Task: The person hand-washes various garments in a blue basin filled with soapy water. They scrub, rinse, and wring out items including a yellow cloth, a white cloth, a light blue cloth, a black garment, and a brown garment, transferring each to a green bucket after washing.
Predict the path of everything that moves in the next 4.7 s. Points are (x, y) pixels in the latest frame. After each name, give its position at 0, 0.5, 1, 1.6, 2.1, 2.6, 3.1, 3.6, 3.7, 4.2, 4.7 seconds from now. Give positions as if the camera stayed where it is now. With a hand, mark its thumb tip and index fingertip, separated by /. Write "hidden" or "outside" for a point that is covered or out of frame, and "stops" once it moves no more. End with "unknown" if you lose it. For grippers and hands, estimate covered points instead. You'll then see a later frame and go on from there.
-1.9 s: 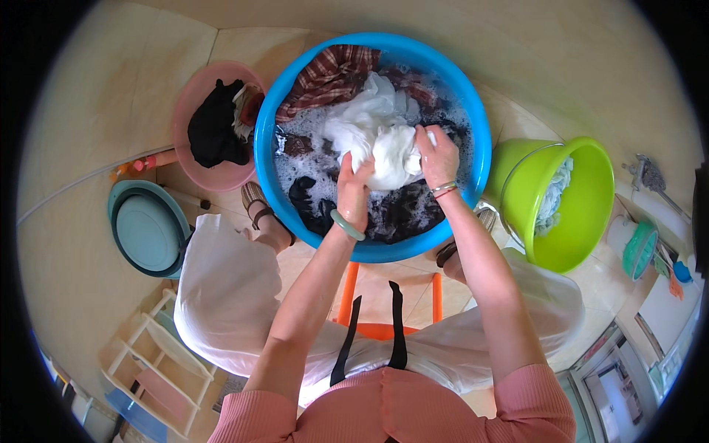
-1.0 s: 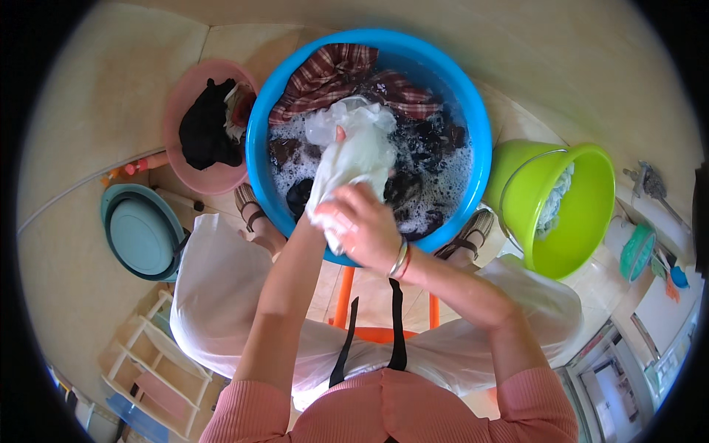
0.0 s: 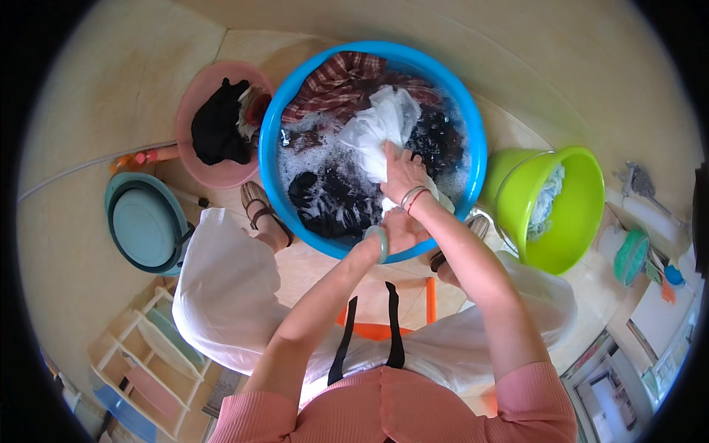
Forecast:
white cloth: (388, 142) (389, 170) (371, 173) (386, 179) (377, 152) (382, 172) (372, 148) (372, 160) (368, 157) (379, 166) (385, 181)
left hand: (427, 231)/(428, 206) (357, 163)/(357, 156) (365, 142)/(371, 129) (344, 133)/(360, 136) (346, 146)/(328, 135) (357, 159)/(355, 150) (331, 123)/(367, 119) (350, 133)/(382, 132) (350, 137)/(379, 135) (351, 143)/(345, 137) (366, 172)/(365, 165)
right hand: (383, 180)/(392, 141) (380, 159)/(384, 138) (343, 228)/(322, 190) (398, 143)/(404, 135) (405, 162)/(409, 133) (373, 143)/(375, 126) (363, 181)/(351, 177) (341, 207)/(338, 189) (347, 197)/(350, 180) (392, 139)/(399, 124) (386, 135)/(389, 131)

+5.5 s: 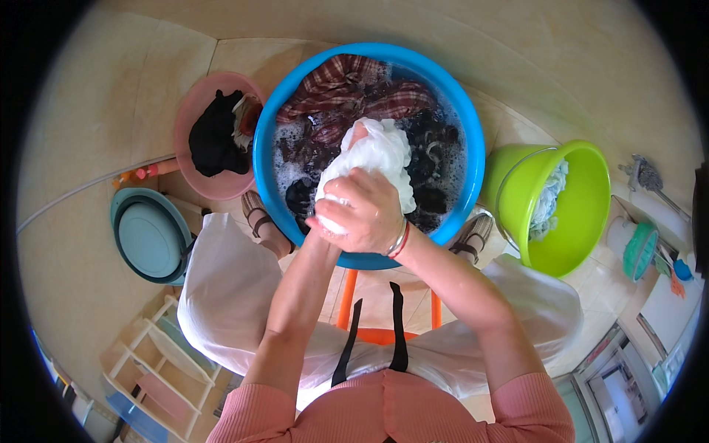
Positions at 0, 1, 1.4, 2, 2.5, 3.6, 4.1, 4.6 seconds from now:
white cloth: (371, 164) (379, 186) (377, 161) (387, 202) (395, 243) (402, 242) (408, 262) (416, 243)
left hand: (346, 137)/(370, 135) (359, 167)/(354, 159) (364, 185)/(354, 182) (360, 174)/(391, 164) (366, 214)/(397, 197) (415, 220)/(406, 180) (404, 207)/(434, 202) (440, 215)/(402, 177)
right hand: (321, 222)/(324, 209) (378, 147)/(385, 145) (393, 129)/(408, 124) (381, 276)/(387, 279) (454, 159)/(391, 152) (403, 151)/(398, 102) (436, 160)/(427, 145) (375, 151)/(385, 147)

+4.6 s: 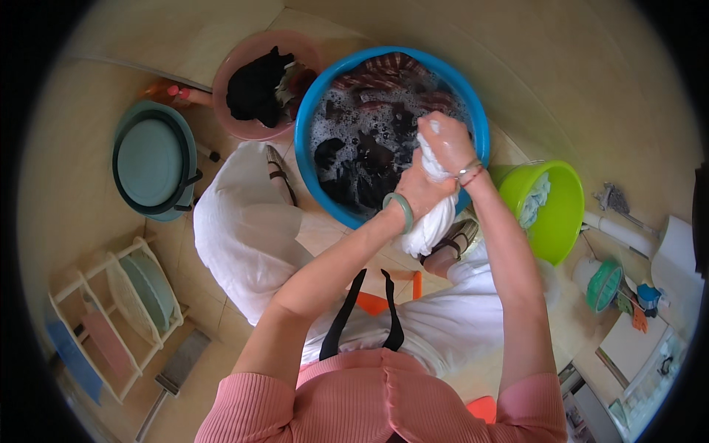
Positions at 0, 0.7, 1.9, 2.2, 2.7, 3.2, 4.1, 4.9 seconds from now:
white cloth: (432, 205) (438, 153) (418, 102) (416, 136) (548, 199) (551, 223) stops
black garment with white tag: hidden hidden hidden hidden hidden (439, 158) (421, 146) (445, 152)
brown garment: hidden hidden hidden hidden hidden hidden (385, 156) (427, 137)
left hand: (458, 181)/(430, 152) (415, 122)/(441, 123) (446, 122)/(438, 102) (397, 94)/(422, 101) (553, 217)/(552, 180) (450, 181)/(450, 163) (379, 187)/(376, 171) (413, 155)/(408, 147)
right hand: (420, 121)/(424, 124) (455, 187)/(491, 148) (453, 129)/(435, 122) (459, 158)/(465, 139) (522, 205)/(515, 179) (547, 211)/(541, 187) (419, 167)/(422, 151) (432, 163)/(442, 148)

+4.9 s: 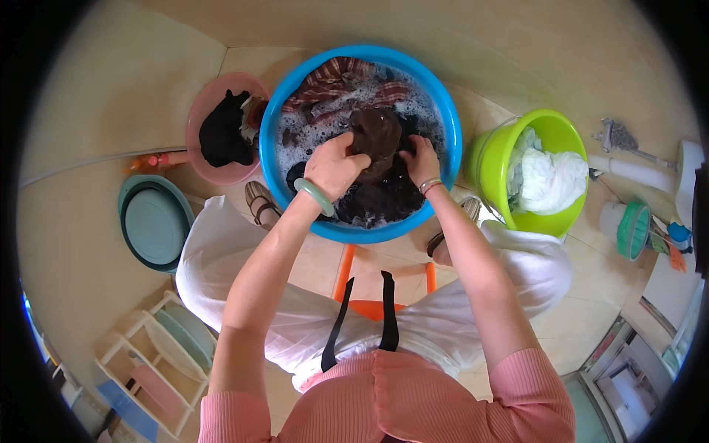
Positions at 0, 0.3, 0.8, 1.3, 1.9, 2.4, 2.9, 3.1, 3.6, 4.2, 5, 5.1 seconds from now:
black garment with white tag: (412, 138) (390, 130) (401, 123) (351, 144) (338, 154) (334, 139) (359, 144) (357, 151) (348, 147) (340, 139) (363, 156) (358, 153)
brown garment: (374, 135) (346, 161) (358, 174) stops
left hand: (364, 159)/(361, 151) (345, 182)/(330, 154) (344, 156)/(334, 134) (348, 157)/(336, 143) (326, 130)/(349, 131) (326, 145)/(343, 140) (324, 138)/(332, 143) (341, 148)/(333, 149) (336, 120)/(359, 122) (331, 138)/(340, 129) (344, 144)/(339, 137) (340, 139)/(342, 136)
right hand: (401, 154)/(407, 136) (399, 126)/(397, 120) (458, 95)/(441, 76) (359, 151)/(367, 129) (319, 204)/(315, 193) (310, 155)/(323, 152) (383, 126)/(390, 114) (380, 150)/(374, 136) (330, 196)/(331, 183) (320, 153)/(330, 149) (383, 147)/(379, 135) (372, 148)/(378, 139)

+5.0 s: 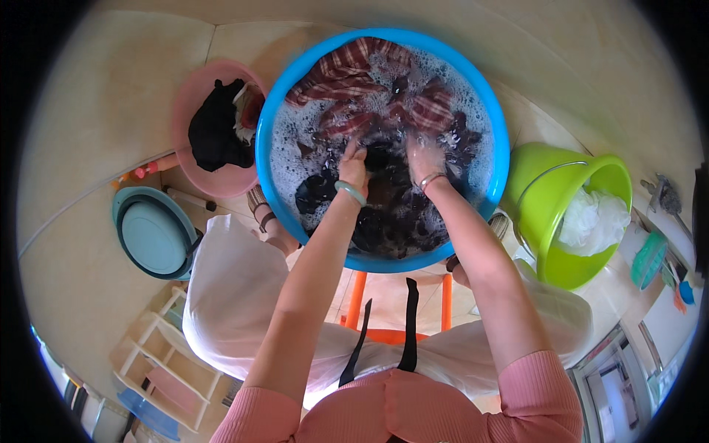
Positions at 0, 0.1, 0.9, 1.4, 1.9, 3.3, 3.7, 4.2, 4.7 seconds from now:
black garment with white tag: (385, 158) (380, 154) (373, 169) (391, 157) (385, 156) (392, 172) (406, 182) (387, 198) (387, 147)
left hand: (364, 145)/(358, 132) (359, 139)/(362, 133) (347, 157)/(366, 144) (350, 148)/(334, 147) (369, 139)/(377, 141) (353, 151)/(351, 152) (351, 167)/(317, 147) (302, 147)/(296, 122) (383, 174)/(381, 150)
right hand: (410, 149)/(406, 134) (398, 150)/(405, 138) (335, 212)/(346, 210) (424, 134)/(434, 123) (403, 153)/(402, 146) (441, 164)/(443, 149) (472, 179)/(489, 167) (484, 173)/(497, 144) (405, 179)/(402, 159)

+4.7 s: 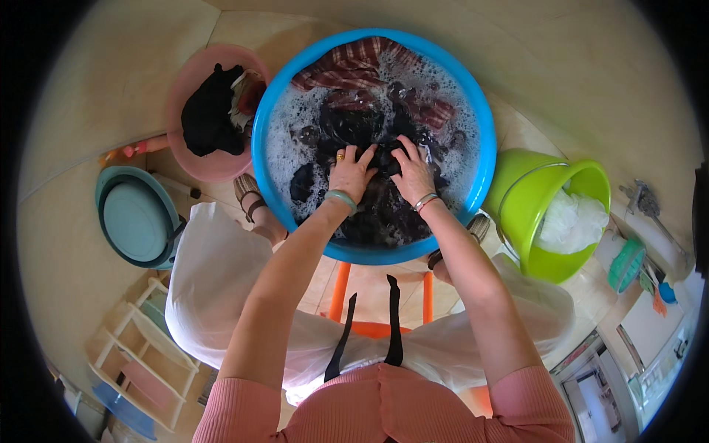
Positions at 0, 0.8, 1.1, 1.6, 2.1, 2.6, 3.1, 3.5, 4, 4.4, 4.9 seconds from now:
black garment with white tag: (379, 144) (410, 152) (572, 255) (411, 161) (426, 243) (426, 192) (422, 228) (436, 222) (430, 164) (419, 165) (411, 192)
left hand: (373, 170)/(373, 147) (396, 131)/(391, 122) (615, 229)/(611, 121) (395, 166)/(376, 139) (394, 162)/(413, 162) (365, 191)/(427, 183) (375, 236)/(412, 201) (411, 274)/(451, 257) (457, 252)/(422, 205) (436, 224)/(421, 193) (424, 194)/(428, 172)
right hand: (394, 176)/(393, 157) (440, 145)/(435, 129) (578, 308)/(667, 200) (423, 150)/(440, 122) (439, 344)/(451, 346) (427, 147)/(430, 134) (475, 191)/(435, 163) (442, 183)/(410, 196) (404, 187)/(404, 168) (397, 177)/(422, 168) (407, 226)/(426, 176)

